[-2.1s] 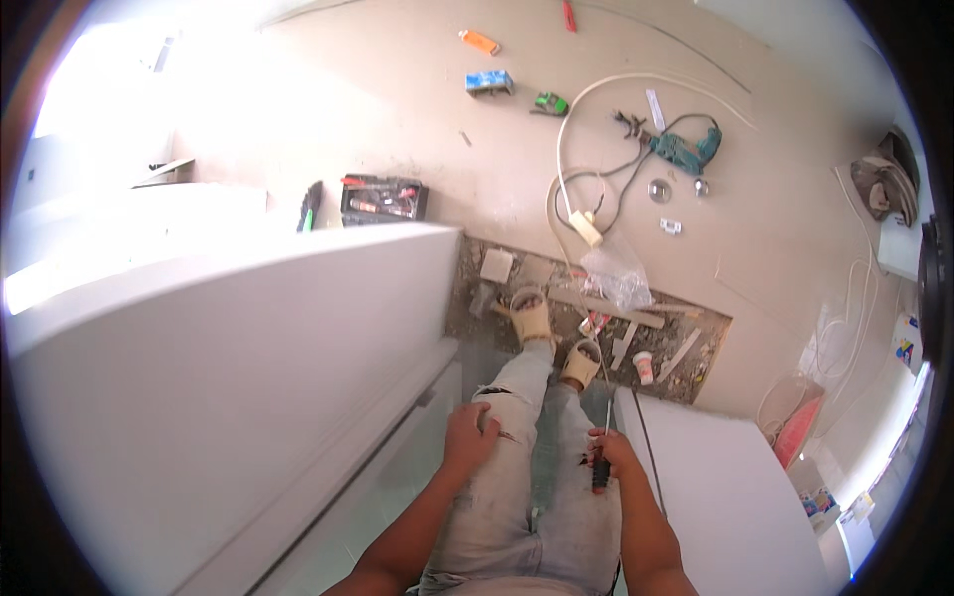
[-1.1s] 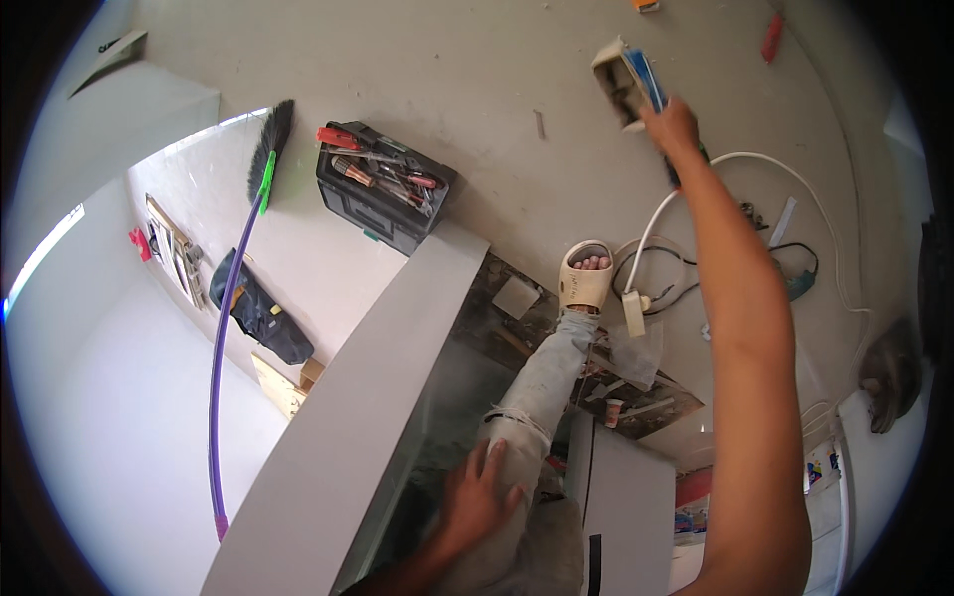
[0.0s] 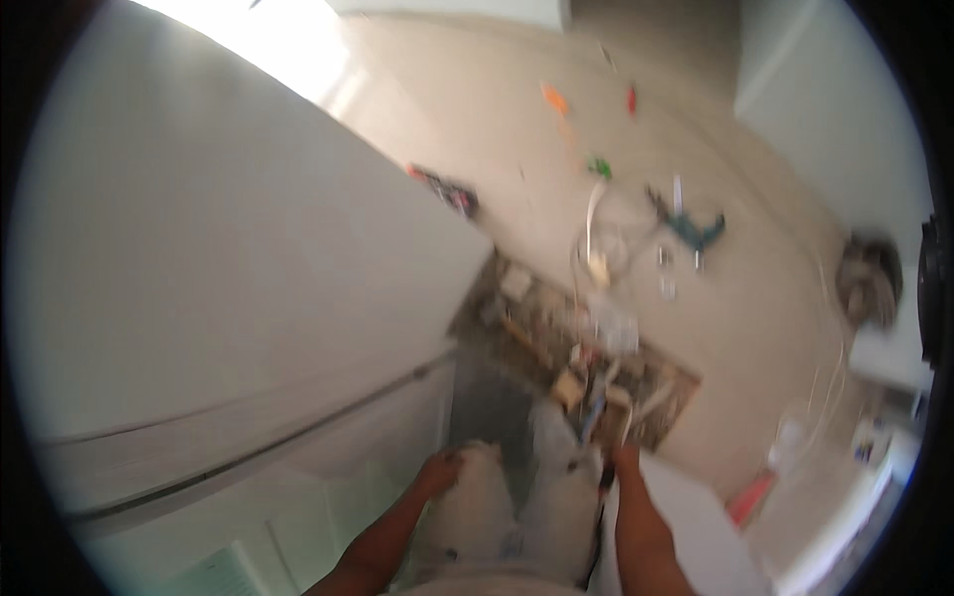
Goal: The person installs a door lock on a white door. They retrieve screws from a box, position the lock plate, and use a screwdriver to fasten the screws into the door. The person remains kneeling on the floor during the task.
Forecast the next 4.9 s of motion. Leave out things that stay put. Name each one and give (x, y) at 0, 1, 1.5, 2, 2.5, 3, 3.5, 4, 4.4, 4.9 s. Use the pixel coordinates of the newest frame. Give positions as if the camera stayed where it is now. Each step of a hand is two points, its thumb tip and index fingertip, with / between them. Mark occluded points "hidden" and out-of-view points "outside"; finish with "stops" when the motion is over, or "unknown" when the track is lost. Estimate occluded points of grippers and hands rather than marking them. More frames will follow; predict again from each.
red and black screwdriver: (611, 462) (539, 500) (518, 561) (561, 561) (543, 499) (505, 515) stops
small blue cardboard screw box: (604, 413) (552, 454) (522, 497) (556, 527) (542, 461) stops
white panelled door: (276, 521) (276, 521) (349, 512) (379, 535) (379, 486) (378, 471) stops
left hand: (461, 459)/(454, 454) (400, 578)/(394, 581) (370, 558)/(362, 549) (404, 569)/(391, 562) outside (390, 590)/(379, 587) (397, 592)/(383, 591) (399, 591)/(383, 584) (391, 584)/(385, 587) (399, 588)/(381, 584)
right hand: (610, 446)/(608, 451) (580, 468)/(581, 474) (548, 499)/(550, 496) (567, 530)/(567, 531) (546, 465)/(554, 461) (535, 461)/(538, 457) (542, 449)/(542, 445) stops

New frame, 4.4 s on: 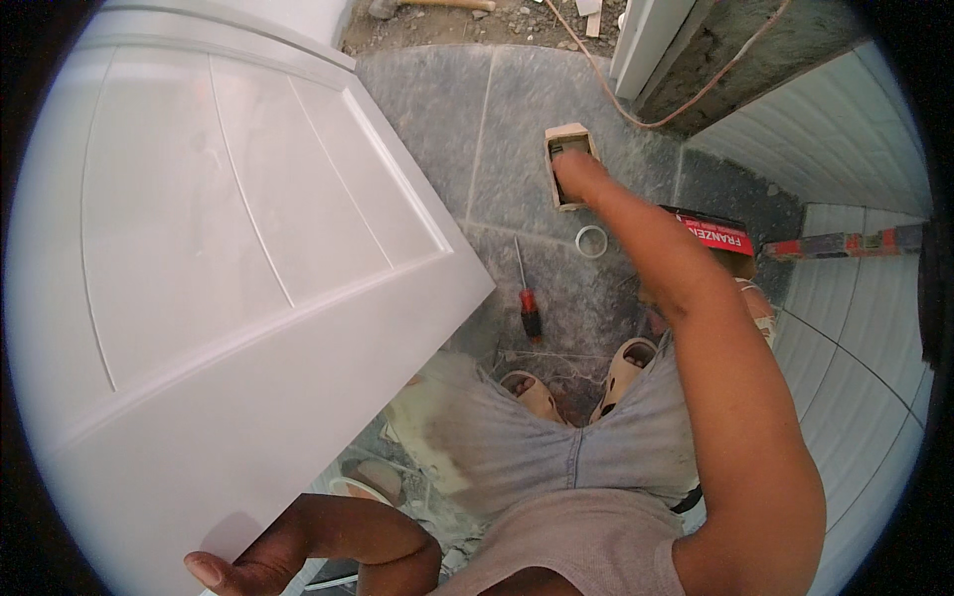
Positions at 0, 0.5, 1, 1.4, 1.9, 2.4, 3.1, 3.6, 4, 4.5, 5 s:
red and black screwdriver: (526, 295) (526, 295) (526, 295) (526, 295) (526, 295) (587, 450) (723, 567) (826, 568) (804, 573) (664, 565) hidden
white panelled door: (216, 268) (204, 264) (189, 282) (175, 248) (73, 246) hidden hidden hidden hidden hidden hidden
black screw: hidden hidden (559, 181) hidden hidden hidden hidden (728, 217) hidden hidden hidden
left hand: (194, 545)/(175, 546) (199, 556)/(167, 535) (206, 538)/(174, 518) (197, 506)/(155, 496) (244, 411)/(189, 430) (281, 304)/(100, 319) (665, 357)/(664, 310) (813, 364)/(800, 243) unknown
right hand: (565, 177)/(563, 175) (567, 181)/(566, 181) (564, 163)/(555, 164) (506, 263)/(517, 269) (521, 280)/(533, 275) (585, 249)/(556, 257) (694, 318)/(636, 272) (754, 236)/(710, 178) (755, 257)/(737, 213) (640, 299)/(641, 257) unknown

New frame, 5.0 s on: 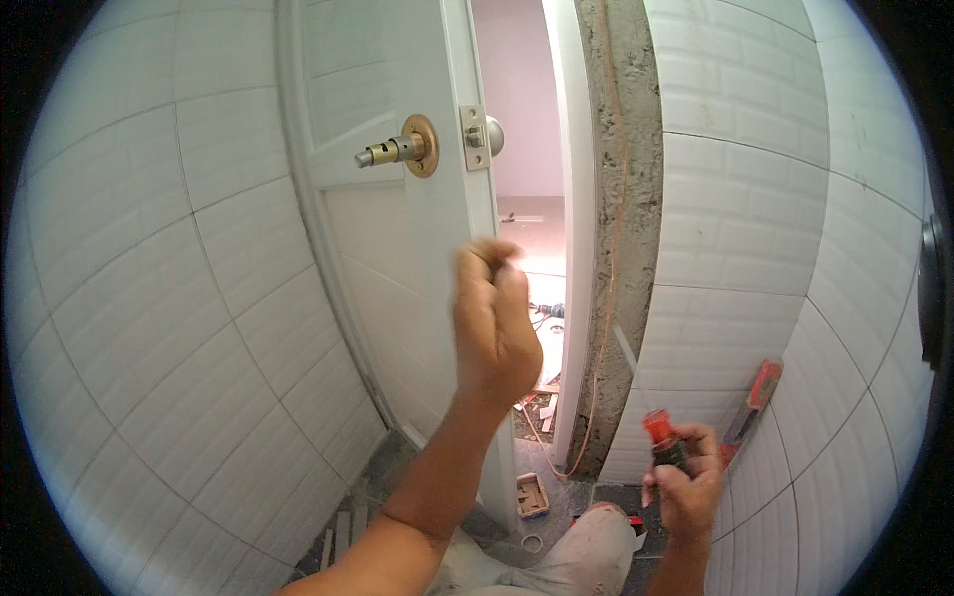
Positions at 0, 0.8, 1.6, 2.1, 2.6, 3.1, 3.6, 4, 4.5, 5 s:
red and black screwdriver: (654, 422) (749, 305) (700, 252) (707, 252) (660, 218) (626, 205) (636, 201) (638, 192) (645, 187) (653, 178)
black screw: hidden (639, 244) (574, 217) (582, 222) (480, 176) (467, 175) stops
left hand: (521, 272)/(515, 256) (611, 242)/(625, 216) (555, 217)/(569, 199) (561, 217)/(580, 205) (478, 198)/(490, 163) (469, 196)/(472, 151) (473, 196)/(474, 157) (484, 193)/(484, 161) (494, 192)/(490, 158) (486, 184)/(485, 148)
right hand: (661, 469)/(675, 433) (793, 348)/(802, 311) (754, 304)/(776, 251) (765, 299)/(781, 252) (737, 286)/(761, 214) (711, 275)/(721, 198) (713, 260)/(736, 184) (686, 263)/(730, 157) (690, 279)/(704, 145) (691, 228)/(697, 161)

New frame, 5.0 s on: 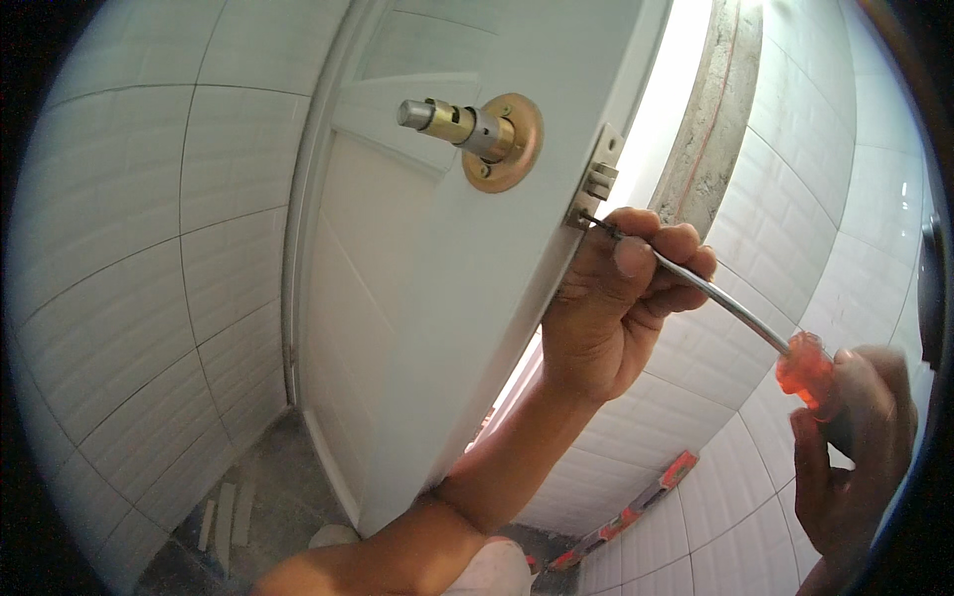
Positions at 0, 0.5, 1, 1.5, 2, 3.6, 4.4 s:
red and black screwdriver: (796, 361) (809, 364) (810, 396) (816, 375) (819, 375) (808, 368) (810, 371)
white panelled door: (432, 253) (426, 258) (455, 266) (455, 266) (455, 266) (434, 264) (418, 265)
black screw: (598, 222) (601, 218) (615, 231) (620, 235) (611, 229) (630, 218) (634, 221)
left hand: (615, 254)/(642, 208) (629, 251)/(647, 204) (649, 267)/(667, 220) (652, 268)/(673, 226) (640, 261)/(665, 224) (642, 255)/(668, 212) (690, 287)/(731, 257)
right hand: (804, 427)/(840, 371) (807, 421)/(860, 354) (838, 444)/(853, 400) (878, 376)/(847, 403) (830, 433)/(860, 374) (814, 447)/(855, 373) (815, 472)/(872, 402)

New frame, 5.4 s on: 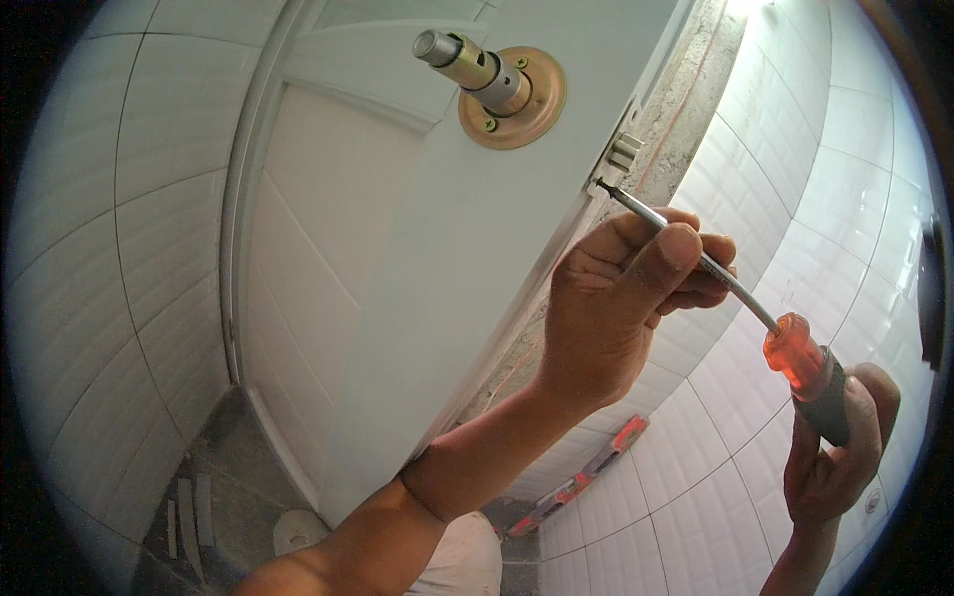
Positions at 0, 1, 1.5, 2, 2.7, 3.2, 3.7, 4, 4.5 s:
red and black screwdriver: (783, 337) (763, 341) (779, 342) (797, 391) outside outside (463, 588) (465, 591) (469, 595)
black screw: (607, 188) (604, 183) (594, 186) (596, 178) (457, 420) (419, 476) (415, 478) (415, 483) (411, 489)
left hand: (668, 233)/(693, 225) (568, 187)/(622, 174) (587, 187)/(624, 186) (580, 209)/(634, 168) (495, 469)/(502, 457) (418, 469)/(424, 465) (411, 472)/(418, 467) (409, 473)/(418, 469) (406, 480)/(411, 473)
right hand: (791, 435)/(844, 376) (792, 414)/(820, 349) (799, 404)/(829, 347) (814, 426)/(832, 421) (556, 593)/(550, 594) (493, 585)/(492, 588) (457, 581)/(459, 582) (454, 543)/(458, 541) (465, 537)/(464, 535)

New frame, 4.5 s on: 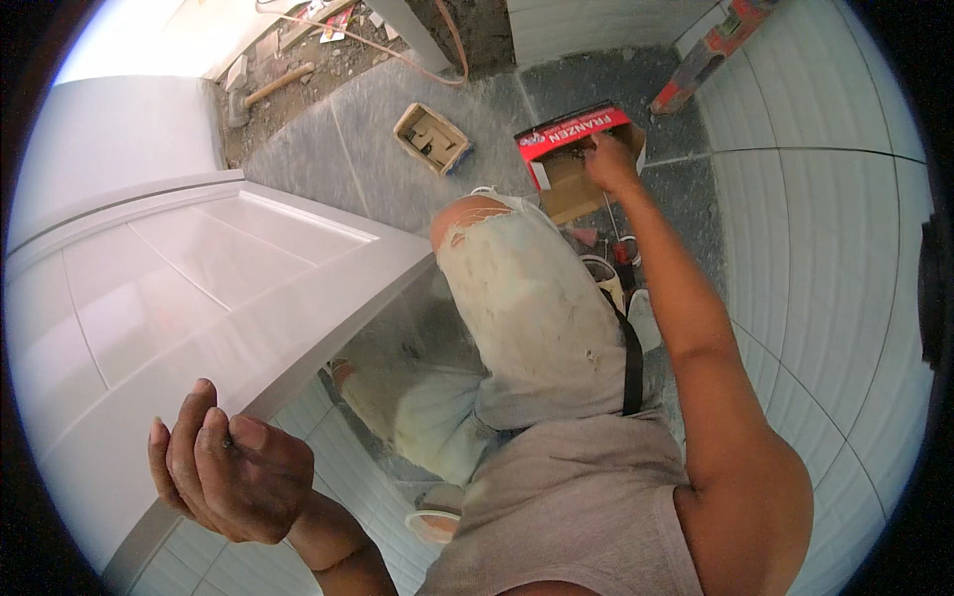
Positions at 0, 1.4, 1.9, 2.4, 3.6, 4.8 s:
black screw: (230, 444) (239, 474) (255, 479) (265, 492) hidden hidden
left hand: (218, 415)/(205, 410) (222, 455)/(209, 447) (248, 459)/(231, 453) (250, 467)/(238, 462) (237, 470)/(225, 472) (220, 457)/(223, 468)
right hand: (589, 148)/(588, 141) (572, 123)/(573, 122) (576, 133)/(582, 122) (574, 111)/(568, 110) (581, 134)/(583, 131) (563, 111)/(550, 105)

